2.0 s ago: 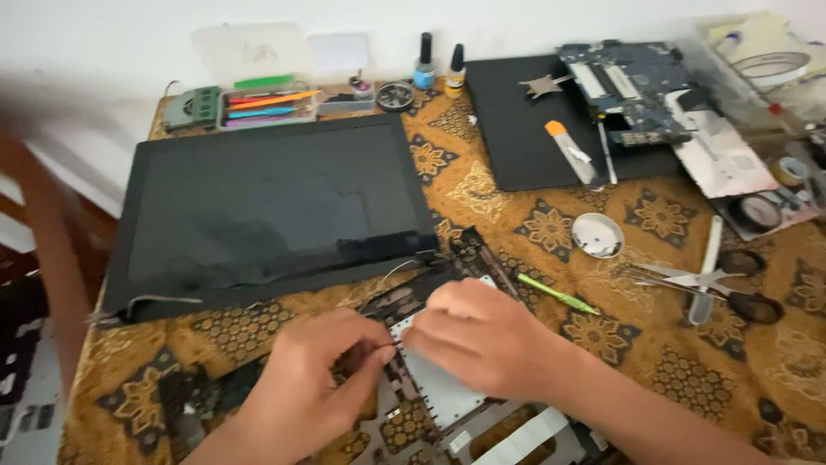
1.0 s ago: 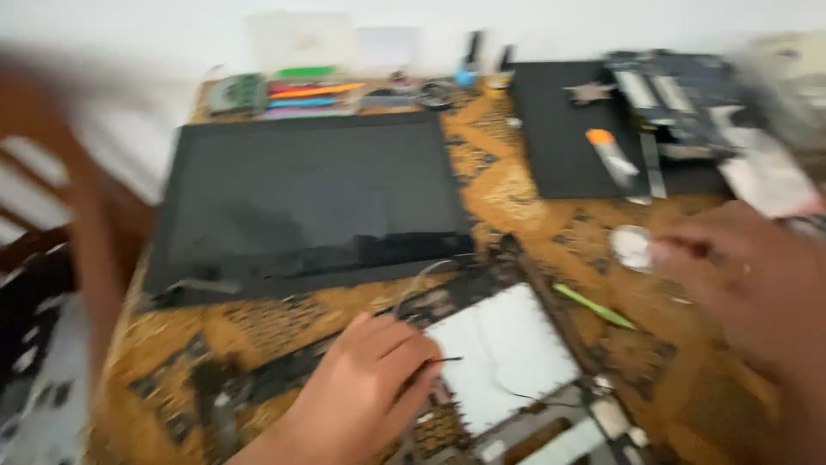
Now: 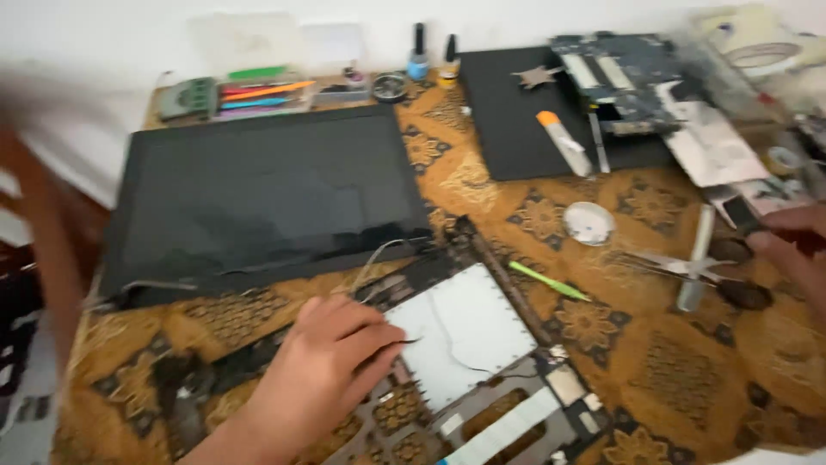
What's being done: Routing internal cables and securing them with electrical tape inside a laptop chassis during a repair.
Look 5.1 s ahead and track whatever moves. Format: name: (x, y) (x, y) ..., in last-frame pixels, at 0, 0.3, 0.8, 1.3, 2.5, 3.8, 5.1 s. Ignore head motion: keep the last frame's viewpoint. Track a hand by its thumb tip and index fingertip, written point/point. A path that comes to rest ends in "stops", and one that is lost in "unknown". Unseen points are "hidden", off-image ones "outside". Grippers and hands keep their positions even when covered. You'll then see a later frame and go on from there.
roll of black electrical tape: (743, 216) (566, 245) (441, 275) (457, 294) (353, 327) (338, 337) (360, 345)
thin white antenna cable: (361, 274) (365, 279) (359, 281) (361, 287) (329, 302) (326, 302) (333, 303)
left hand: (400, 357)/(407, 333) (397, 349)/(403, 341) (382, 340)/(382, 340) (375, 341)/(384, 327) (378, 362)/(388, 328) (375, 371)/(380, 335) (394, 386)/(396, 353)
right hand: (753, 238)/(762, 223) (588, 287)/(573, 242) (479, 310)/(474, 286) (482, 309)/(477, 295) (453, 364)/(433, 322) (439, 348)/(421, 358) (443, 358)/(436, 375)

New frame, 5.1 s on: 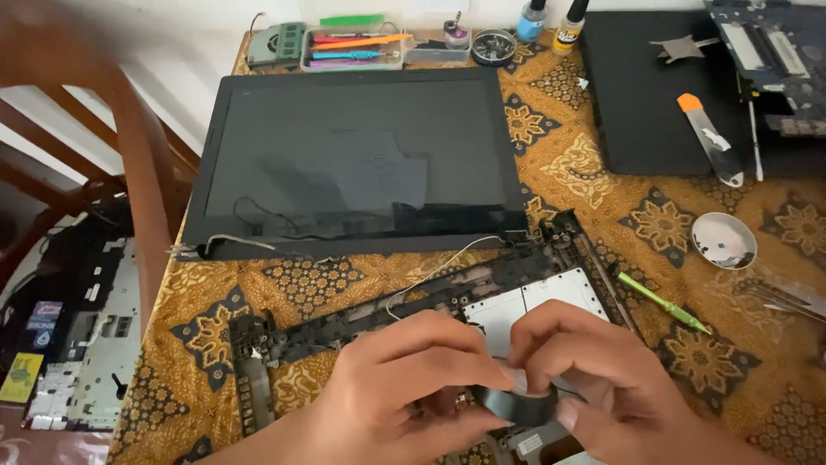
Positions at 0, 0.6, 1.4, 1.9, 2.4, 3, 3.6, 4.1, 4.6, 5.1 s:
roll of black electrical tape: (516, 399) (518, 402) (519, 382) (531, 368) (521, 359) (512, 363) (527, 360) (520, 359) (509, 355) (516, 348)
left hand: (500, 414)/(509, 377) (499, 420)/(502, 383) (480, 417)/(474, 361) (477, 412)/(480, 365) (472, 381)/(471, 357) (463, 368)/(465, 359) (467, 371)/(474, 347) (467, 358)/(468, 343) (456, 351)/(452, 341) (463, 350)/(469, 331)
right hand: (555, 387)/(535, 399) (576, 385)/(546, 400) (549, 410)/(542, 396) (580, 435)/(554, 352) (572, 412)/(541, 345) (566, 415)/(532, 347) (584, 417)/(547, 348) (573, 425)/(543, 336) (556, 401)/(524, 356) (564, 392)/(528, 352)

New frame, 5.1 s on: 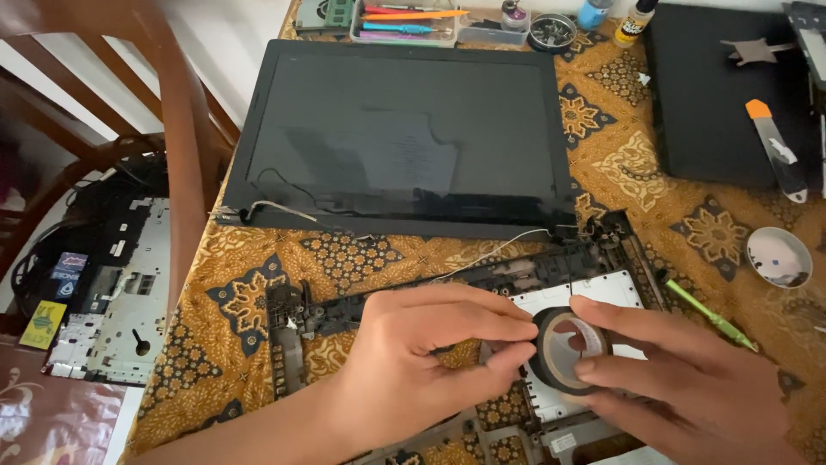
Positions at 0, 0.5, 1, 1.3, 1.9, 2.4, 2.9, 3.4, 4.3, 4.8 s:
roll of black electrical tape: (569, 350) (554, 346) (550, 351) (587, 351) (588, 371) (562, 370) (547, 343) (549, 324) (585, 383) (617, 362)
thin white antenna cable: (458, 271) (458, 271) (458, 271) (458, 271) (458, 271) (458, 271) (458, 271) (458, 271) (458, 271) (510, 247)
left hand: (525, 346)/(534, 327) (514, 339)/(518, 331) (492, 355)/(499, 345) (541, 367)/(563, 319) (532, 386)/(547, 357) (517, 354)/(519, 366) (506, 325)/(505, 335) (518, 322)/(515, 325) (551, 339)/(553, 350) (515, 331)/(508, 308)
right hand: (606, 398)/(572, 354) (586, 409)/(556, 333) (576, 391)/(563, 349) (632, 372)/(601, 318) (631, 375)/(598, 317) (593, 357)/(575, 317) (573, 348)/(545, 292) (564, 353)/(572, 309) (576, 348)/(556, 331) (594, 316)/(577, 328)

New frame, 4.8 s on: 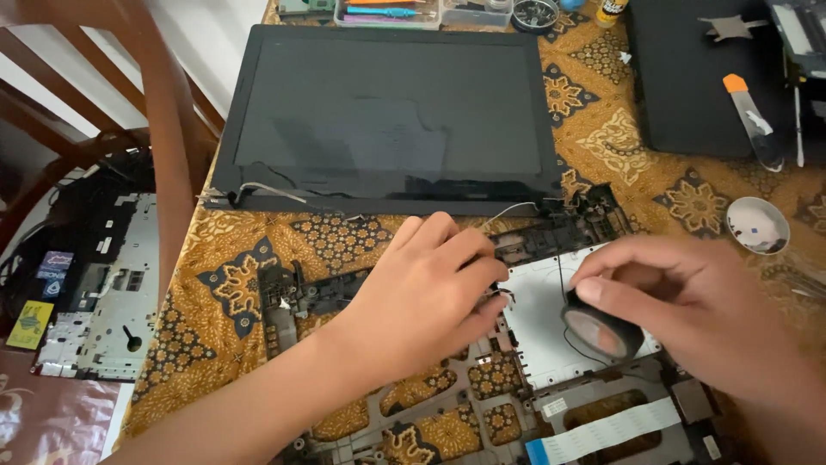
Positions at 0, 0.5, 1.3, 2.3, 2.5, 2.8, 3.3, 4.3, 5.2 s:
roll of black electrical tape: (601, 327) (604, 369) (577, 349) (550, 336) (550, 341) (551, 334) (616, 341) (612, 334) (566, 294)
thin white antenna cable: (496, 218) (485, 230) (461, 238) (470, 237) (477, 239) (468, 235) stops
left hand: (503, 301)/(496, 279) (514, 298)/(515, 297) (527, 316)/(537, 298) (522, 320)/(528, 310) (531, 320)/(529, 314) (530, 310)/(539, 299) (531, 318)/(531, 315) (533, 329)/(538, 329) (528, 326)/(530, 307)
right hand: (578, 284)/(564, 298) (573, 308)/(563, 336) (586, 322)/(562, 298) (557, 331)/(539, 323) (562, 329)/(543, 324) (566, 324)/(546, 324) (573, 318)/(550, 303) (561, 337)/(554, 305) (567, 362)/(545, 309)

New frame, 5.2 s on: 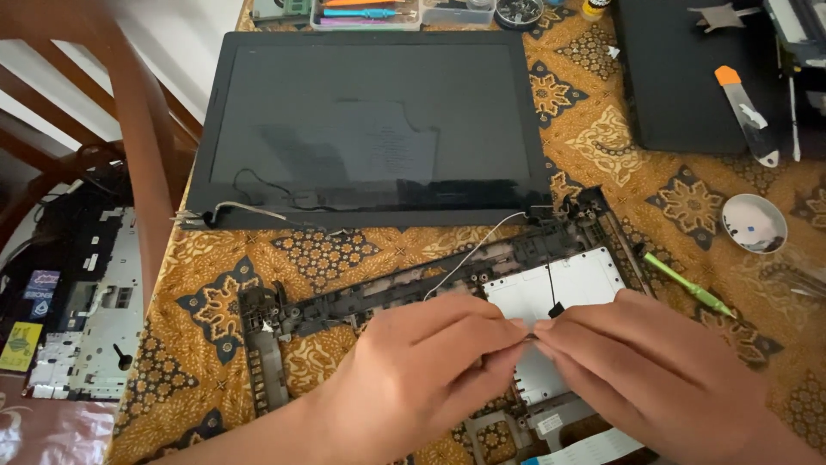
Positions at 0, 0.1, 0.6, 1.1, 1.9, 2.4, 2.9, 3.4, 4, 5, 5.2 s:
roll of black electrical tape: (559, 313) (559, 308) (580, 313) (588, 325) (605, 351) (558, 316) (525, 312) (522, 319) (533, 337) (542, 363) (548, 362)
thin white antenna cable: (452, 273) (451, 272) (446, 276) (457, 282) (467, 259) (454, 261) (454, 259) (461, 264) (470, 266) (474, 274) (470, 276)
left hand: (518, 357)/(519, 336) (513, 360)/(517, 340) (509, 367)/(520, 358) (509, 387)/(505, 389) (488, 305)/(488, 311) (480, 304)/(474, 308) (481, 303)/(475, 308) (489, 311)/(486, 315) (513, 333)/(517, 329) (519, 356)/(525, 338) (516, 339)/(510, 336)
right hand: (563, 384)/(538, 329) (577, 415)/(546, 334) (590, 410)/(540, 348) (568, 386)/(531, 374) (593, 347)/(609, 322) (606, 328)/(623, 303) (549, 340)/(567, 323) (549, 355)/(557, 334) (552, 350)/(550, 292) (562, 368)/(546, 321) (573, 369)/(566, 314)

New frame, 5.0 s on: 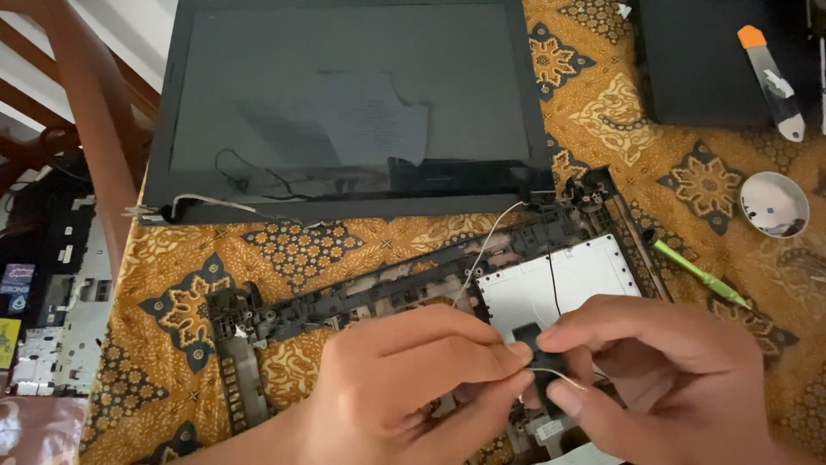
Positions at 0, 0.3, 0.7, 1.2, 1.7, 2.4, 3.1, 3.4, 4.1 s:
roll of black electrical tape: (545, 371) (551, 370) (536, 374) (533, 365) (535, 366) (523, 349) (515, 343) (514, 337) (519, 333)
left hand: (520, 378)/(527, 357) (517, 363)/(510, 358) (501, 333)/(503, 354) (506, 360)/(499, 366) (507, 359)/(502, 371) (503, 344)/(502, 339) (496, 331)/(499, 327) (494, 331)/(500, 310) (494, 339)/(517, 309)
right hand: (567, 377)/(549, 324) (580, 378)/(571, 317) (563, 399)/(589, 355) (552, 383)/(554, 300) (548, 366)/(539, 323) (551, 378)/(553, 303) (546, 376)/(583, 290) (541, 376)/(591, 297) (550, 368)/(560, 291)

